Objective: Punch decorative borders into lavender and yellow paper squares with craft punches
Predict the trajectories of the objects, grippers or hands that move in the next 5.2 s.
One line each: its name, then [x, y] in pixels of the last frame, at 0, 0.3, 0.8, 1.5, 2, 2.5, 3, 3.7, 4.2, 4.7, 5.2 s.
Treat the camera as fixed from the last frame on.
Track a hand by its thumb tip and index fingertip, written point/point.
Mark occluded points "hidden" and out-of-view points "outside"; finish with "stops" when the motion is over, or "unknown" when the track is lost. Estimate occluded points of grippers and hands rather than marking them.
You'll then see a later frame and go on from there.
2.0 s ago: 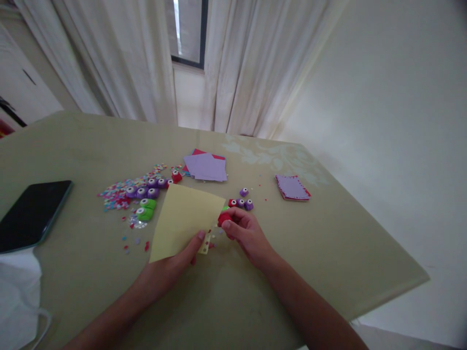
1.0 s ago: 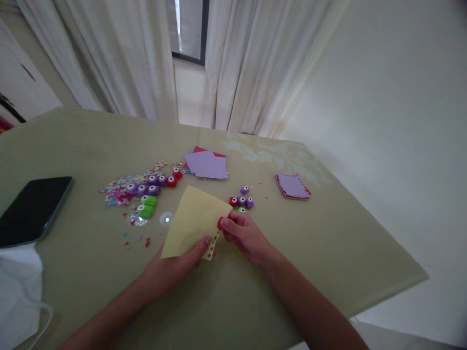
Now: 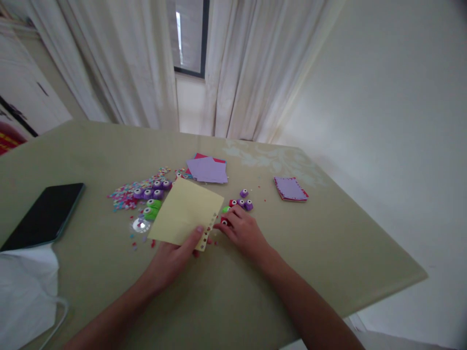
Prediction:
yellow paper square: [187, 213] [184, 214] [209, 226] [185, 208] [194, 214] [188, 214] [189, 214] [195, 224] [192, 218] [197, 219] [198, 219]
red craft punch: [225, 222] hidden hidden hidden hidden hidden hidden [236, 210] stops
red craft punch: [174, 185] [174, 185] [174, 185] [224, 222] [226, 222] [224, 221] [224, 222] [223, 216] [221, 218] stops
left hand: [203, 225]/[204, 235] [201, 225]/[212, 237] [210, 241]/[213, 264] [199, 223]/[210, 244] [202, 231]/[202, 256] [200, 229]/[195, 260] [201, 230]/[196, 260] [207, 234]/[211, 252] stops
right hand: [216, 223]/[219, 222] [222, 211]/[221, 209] [187, 205]/[183, 199] [215, 226]/[215, 217] [216, 231]/[222, 217] [212, 235]/[222, 220] [213, 234]/[222, 219] [222, 219]/[221, 217] [220, 218]/[220, 222] stops

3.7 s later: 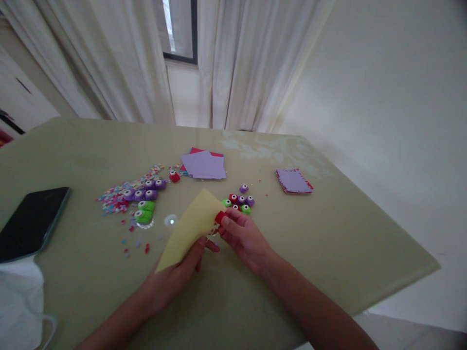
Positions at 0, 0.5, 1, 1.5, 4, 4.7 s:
yellow paper square: [192, 226] [188, 219] [193, 220] [194, 221] [190, 216] [177, 212]
red craft punch: [174, 176] [174, 176] [174, 176] [174, 176] hidden [229, 221]
left hand: [205, 237]/[210, 254] [205, 236]/[212, 253] [206, 238]/[213, 257] [206, 237]/[213, 256] [198, 229]/[212, 249] [201, 227]/[205, 240]
right hand: [219, 221]/[219, 217] [218, 221]/[218, 223] [219, 218]/[220, 226] [219, 218]/[221, 225] [194, 192]/[189, 187] [234, 217]/[235, 214]

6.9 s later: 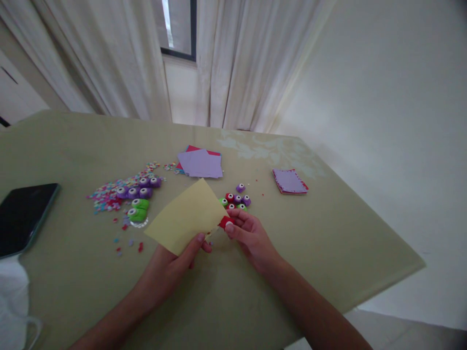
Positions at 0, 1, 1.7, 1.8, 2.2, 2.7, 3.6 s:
yellow paper square: [189, 216] [193, 218] [194, 219] [194, 219] [184, 214] [214, 247] [197, 217]
red craft punch: [226, 224] [228, 224] [227, 222] [227, 222] [231, 220] [266, 206] [258, 207]
left hand: [204, 233]/[205, 250] [206, 236]/[208, 252] [205, 236]/[208, 254] [206, 237]/[210, 252] [200, 231]/[204, 247] [203, 243]/[211, 231] [202, 241]/[209, 224]
right hand: [225, 227]/[224, 216] [226, 223]/[226, 215] [223, 221]/[224, 218] [223, 221]/[224, 218] [226, 222]/[225, 215] [254, 197]/[257, 197] [193, 223]/[193, 212]

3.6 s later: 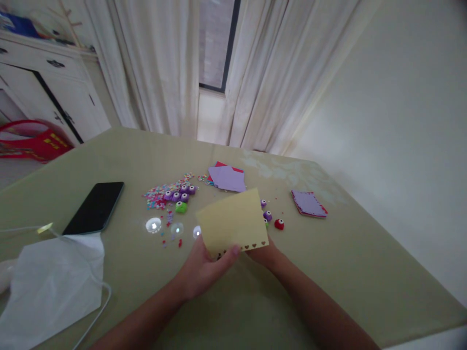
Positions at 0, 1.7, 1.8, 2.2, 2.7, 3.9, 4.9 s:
yellow paper square: [233, 223] [215, 211] [214, 210] [212, 208] [212, 210] [212, 212] [222, 214]
green craft punch: hidden [249, 227] [250, 226] [247, 226] [246, 229] [245, 229] [242, 234]
left hand: [238, 242]/[240, 230] [222, 228]/[220, 252] unknown
right hand: [226, 228]/[226, 219] [247, 224]/[243, 216] [246, 226]/[243, 221] [248, 225]/[244, 220] [244, 231]/[242, 223] [243, 232]/[241, 224] [237, 234]/[232, 234]

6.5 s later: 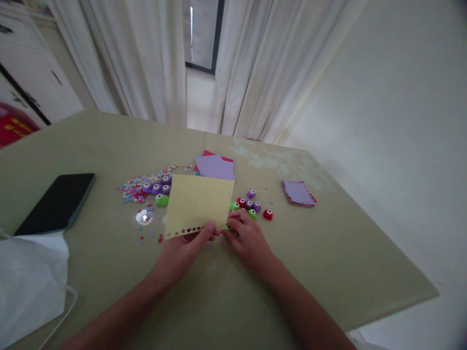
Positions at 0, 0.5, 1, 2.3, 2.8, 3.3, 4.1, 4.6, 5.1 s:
yellow paper square: [200, 204] [227, 278] [196, 209] [198, 213] [206, 211] [207, 210] [195, 209] [215, 228] hidden
green craft punch: [228, 226] hidden hidden [234, 212] stops
green craft punch: [162, 200] [158, 202] hidden [229, 226] [227, 227] [226, 227] [231, 224] hidden hidden
purple craft punch: [166, 190] [166, 190] [166, 190] [166, 190] [166, 190] [166, 190] [166, 190] [166, 190] [174, 200]
left hand: [214, 225]/[216, 234] [232, 275]/[238, 268] [208, 224]/[215, 249] [214, 229]/[211, 244] [214, 227]/[213, 242] [216, 228]/[216, 240] [208, 222]/[208, 237] [217, 232]/[215, 241] unknown
right hand: [225, 231]/[223, 228] [159, 213]/[156, 197] [216, 213]/[213, 206] [222, 231]/[221, 227] [222, 226]/[222, 232] [221, 226]/[222, 234] [227, 223]/[230, 221] [206, 221]/[202, 221] [174, 204]/[172, 198]

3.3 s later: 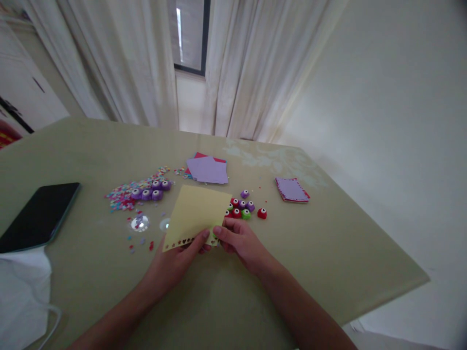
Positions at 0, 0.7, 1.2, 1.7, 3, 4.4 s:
yellow paper square: [198, 214] [185, 214] [206, 232] hidden hidden [193, 218]
purple craft punch: [157, 195] [157, 195] [157, 195] [165, 205] [219, 222] [215, 227]
left hand: [208, 231]/[209, 244] [200, 226]/[201, 241] [208, 235]/[207, 245] unknown
right hand: [212, 229]/[215, 237] [219, 226]/[223, 224] [198, 225]/[194, 225] [165, 209]/[163, 203] [212, 225]/[221, 217] [208, 222]/[218, 228]

